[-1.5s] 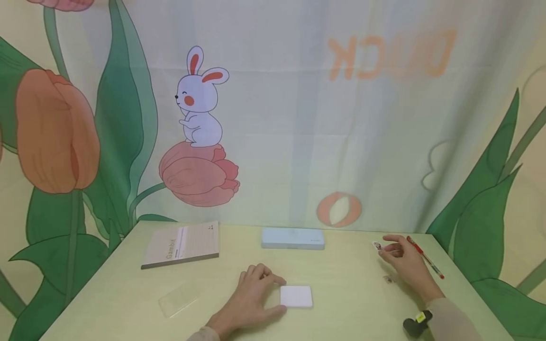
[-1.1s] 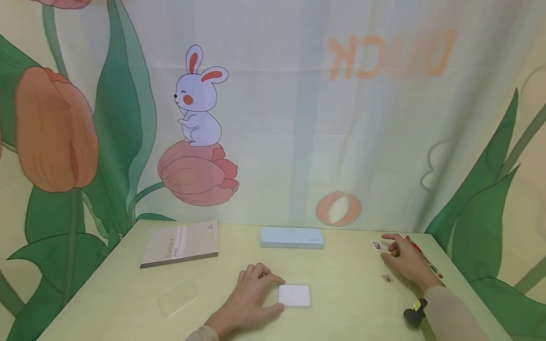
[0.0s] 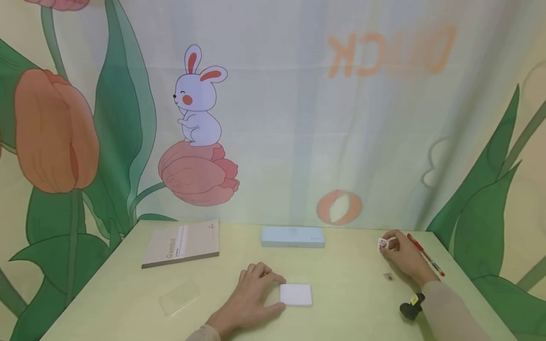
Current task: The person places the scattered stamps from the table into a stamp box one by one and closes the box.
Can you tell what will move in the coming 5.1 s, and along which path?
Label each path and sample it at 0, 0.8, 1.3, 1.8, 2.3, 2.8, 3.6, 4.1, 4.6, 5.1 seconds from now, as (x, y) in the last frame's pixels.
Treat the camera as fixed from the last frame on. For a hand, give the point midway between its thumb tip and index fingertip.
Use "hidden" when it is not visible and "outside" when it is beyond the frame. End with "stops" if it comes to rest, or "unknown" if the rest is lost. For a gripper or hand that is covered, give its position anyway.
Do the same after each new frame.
white stamp with red picture: (383, 244) (365, 242) (330, 255) (300, 282) (290, 292) stops
right hand: (374, 238) (358, 232) (325, 245) (298, 269) (290, 278) (290, 279) (290, 277) (288, 281) (287, 282) (292, 269)

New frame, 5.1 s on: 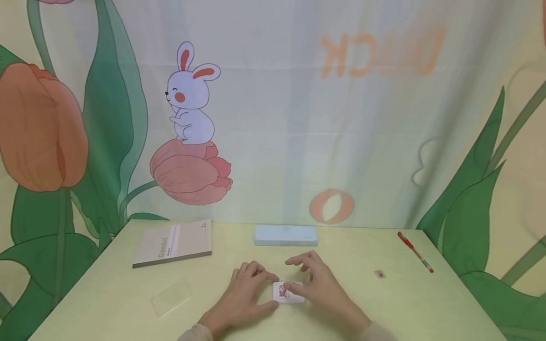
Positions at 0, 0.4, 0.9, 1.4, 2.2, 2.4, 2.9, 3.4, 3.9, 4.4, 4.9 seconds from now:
right hand: (284, 267) (317, 246) (363, 242) (374, 256) (370, 265) (370, 265) (373, 262) (371, 265) (371, 264) (372, 264) (364, 256)

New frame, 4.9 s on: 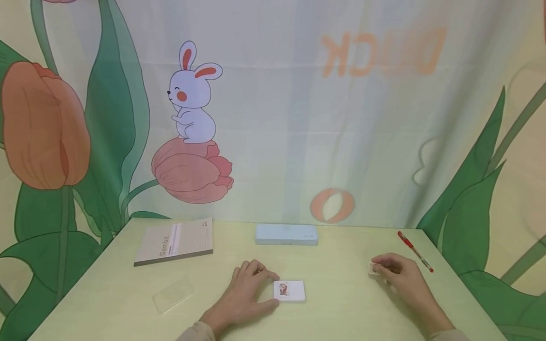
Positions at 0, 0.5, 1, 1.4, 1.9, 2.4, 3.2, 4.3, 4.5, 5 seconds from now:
small tan stamp: (374, 269) (332, 269) (300, 285) stops
left hand: (278, 280) (278, 280) (278, 280) (278, 280) (278, 280) (278, 280) (278, 280) (251, 256) (230, 254) (194, 271)
right hand: (364, 256) (326, 259) (297, 271) (294, 275) (294, 277) (297, 267) (300, 282) stops

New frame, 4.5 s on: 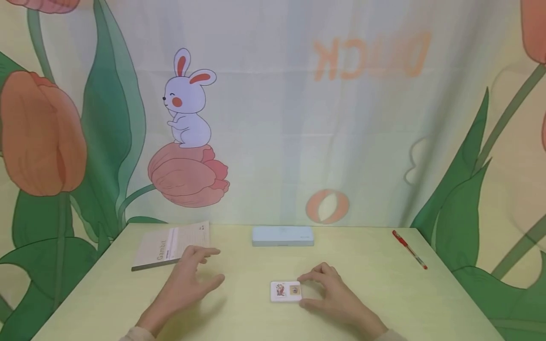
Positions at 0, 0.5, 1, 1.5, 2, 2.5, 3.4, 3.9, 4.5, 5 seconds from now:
clear plastic box lid: (170, 298) (170, 298) (170, 298) (170, 298) (176, 294) (211, 278) (283, 285) (288, 288) stops
left hand: (227, 256) (191, 274) (183, 288) (182, 288) (189, 285) (222, 269) (285, 276) (286, 280) stops

